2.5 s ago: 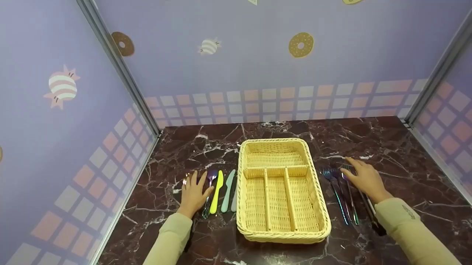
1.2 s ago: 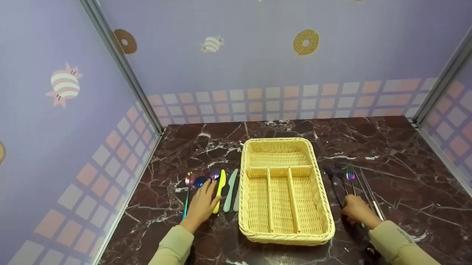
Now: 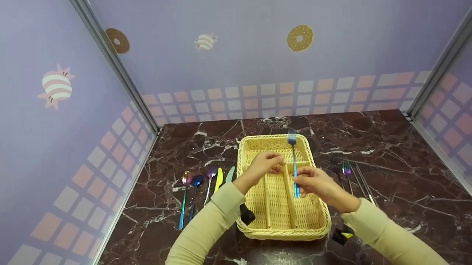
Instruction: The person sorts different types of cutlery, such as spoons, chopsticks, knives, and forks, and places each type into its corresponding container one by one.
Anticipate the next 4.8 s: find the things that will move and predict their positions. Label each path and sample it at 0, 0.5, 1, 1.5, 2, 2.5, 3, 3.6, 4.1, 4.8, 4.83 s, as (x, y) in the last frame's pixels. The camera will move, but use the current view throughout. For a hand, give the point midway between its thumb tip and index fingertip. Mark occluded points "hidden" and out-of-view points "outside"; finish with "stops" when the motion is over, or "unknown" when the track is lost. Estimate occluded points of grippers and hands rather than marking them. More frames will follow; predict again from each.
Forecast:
blue metal fork: (294, 165) (279, 170) (271, 167) (249, 183) (254, 196) (253, 195) (252, 193) (253, 195) stops
left hand: (282, 155) (278, 156) (270, 153) (249, 175) (251, 189) (251, 190) (250, 184) (251, 189) stops
right hand: (292, 175) (275, 181) (281, 181) (295, 182) stops

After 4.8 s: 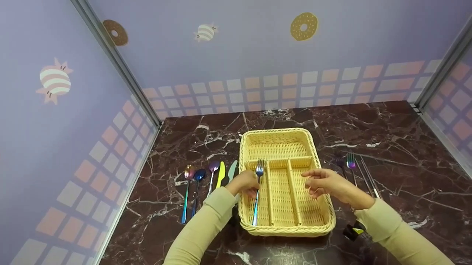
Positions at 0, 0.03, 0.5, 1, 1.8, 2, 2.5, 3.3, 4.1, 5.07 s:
left hand: (254, 184) (254, 183) (255, 184) (253, 184) (257, 186) (256, 185) (250, 179) (252, 198) (239, 172) (229, 173)
right hand: (300, 177) (300, 177) (300, 177) (301, 177) (301, 178) (300, 178) (300, 179) (303, 177) (361, 173) (357, 187)

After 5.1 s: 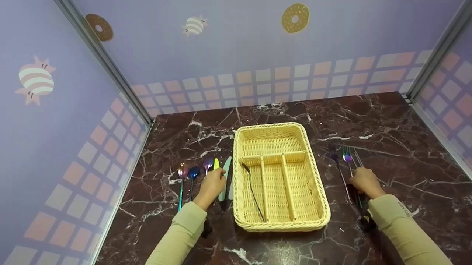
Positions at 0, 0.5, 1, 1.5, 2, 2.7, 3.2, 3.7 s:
rainbow metal fork: (352, 176) (352, 176) (348, 164) (295, 167) (266, 174) (248, 189) (249, 191) (252, 192)
left hand: (223, 170) (228, 171) (234, 169) (277, 165) (264, 166) (245, 184) (244, 188) (246, 191)
right hand: (351, 179) (350, 180) (344, 167) (294, 170) (276, 179) (288, 177) stops

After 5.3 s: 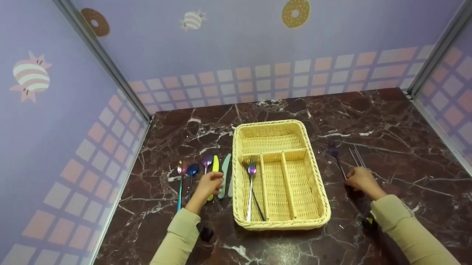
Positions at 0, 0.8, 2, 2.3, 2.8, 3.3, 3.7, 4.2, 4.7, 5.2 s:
purple metal fork: (342, 171) hidden (249, 176) (248, 186) (248, 189) (247, 188) (247, 189) (248, 180) (250, 184) (251, 186)
left hand: (220, 174) (225, 161) (248, 168) (245, 178) (245, 179) (245, 183) (244, 182) (246, 174) (248, 179) (245, 181)

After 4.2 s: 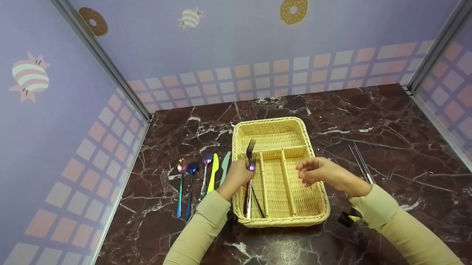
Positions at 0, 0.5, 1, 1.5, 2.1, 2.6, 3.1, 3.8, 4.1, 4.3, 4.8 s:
left hand: (245, 171) (247, 177) (245, 178) (249, 181) (247, 180) (249, 175) (210, 170) (192, 179) (193, 176) stops
right hand: (294, 171) (295, 170) (295, 171) (295, 172) (294, 171) (309, 165) (367, 160) (372, 179) (372, 182) (372, 182) (368, 179)

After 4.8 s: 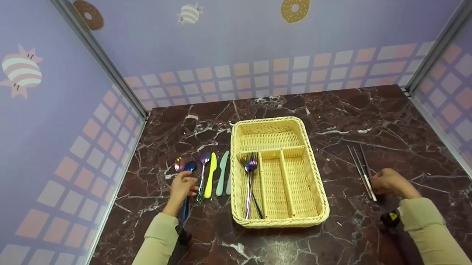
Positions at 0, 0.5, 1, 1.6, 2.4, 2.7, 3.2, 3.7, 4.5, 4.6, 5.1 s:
copper-handled metal chopstick: (367, 169) (345, 138) (280, 153) (274, 175) (281, 187) stops
white-handled metal chopstick: (364, 173) (364, 173) (364, 173) (364, 173) (364, 173) (364, 173) (364, 173) (364, 173) (359, 162) (350, 154) (295, 168)
left hand: (192, 173) (227, 158) (279, 147) (272, 170) (277, 181) (278, 178) (239, 142) (217, 161) (226, 160) (233, 158) (281, 154)
right hand: (367, 181) (342, 158) (288, 177) (293, 170) (301, 171) (305, 169) (347, 162) (369, 181) (355, 168) (348, 165) (296, 172)

